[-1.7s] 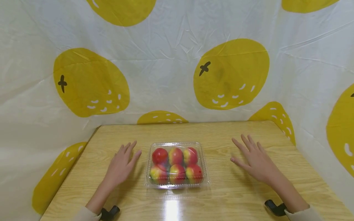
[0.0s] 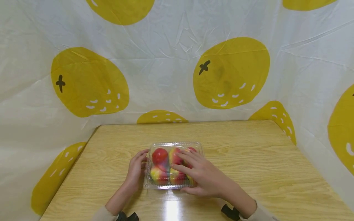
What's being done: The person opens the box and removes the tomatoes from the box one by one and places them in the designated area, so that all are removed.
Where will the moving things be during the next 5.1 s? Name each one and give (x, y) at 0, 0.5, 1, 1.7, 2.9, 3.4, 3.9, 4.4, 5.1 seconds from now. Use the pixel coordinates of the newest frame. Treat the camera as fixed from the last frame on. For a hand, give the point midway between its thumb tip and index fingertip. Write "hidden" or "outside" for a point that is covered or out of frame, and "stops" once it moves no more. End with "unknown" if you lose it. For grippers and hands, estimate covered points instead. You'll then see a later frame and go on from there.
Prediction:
left hand: (150, 153) (151, 153) (151, 153) (153, 155) (151, 165) (150, 169) stops

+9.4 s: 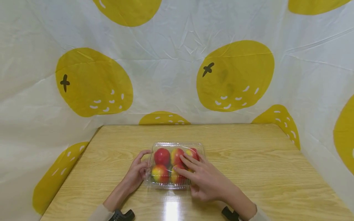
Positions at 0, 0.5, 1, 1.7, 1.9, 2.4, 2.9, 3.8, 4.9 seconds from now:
right hand: (187, 179) (186, 179) (188, 175) (189, 169) (189, 168) (188, 163) (187, 163) (186, 157) (189, 140)

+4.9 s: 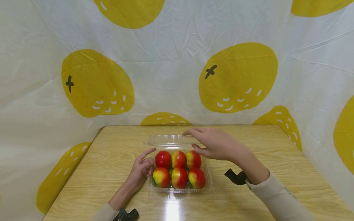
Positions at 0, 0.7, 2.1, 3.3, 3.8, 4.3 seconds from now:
right hand: (192, 142) (197, 133) (203, 121) (205, 112) (206, 116) (206, 119)

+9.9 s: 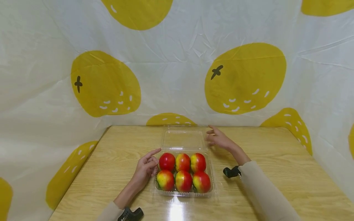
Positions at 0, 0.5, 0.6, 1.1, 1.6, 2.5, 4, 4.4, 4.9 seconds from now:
right hand: (212, 131) (212, 127) (212, 127) (206, 133) (200, 147) (201, 181) (202, 186) stops

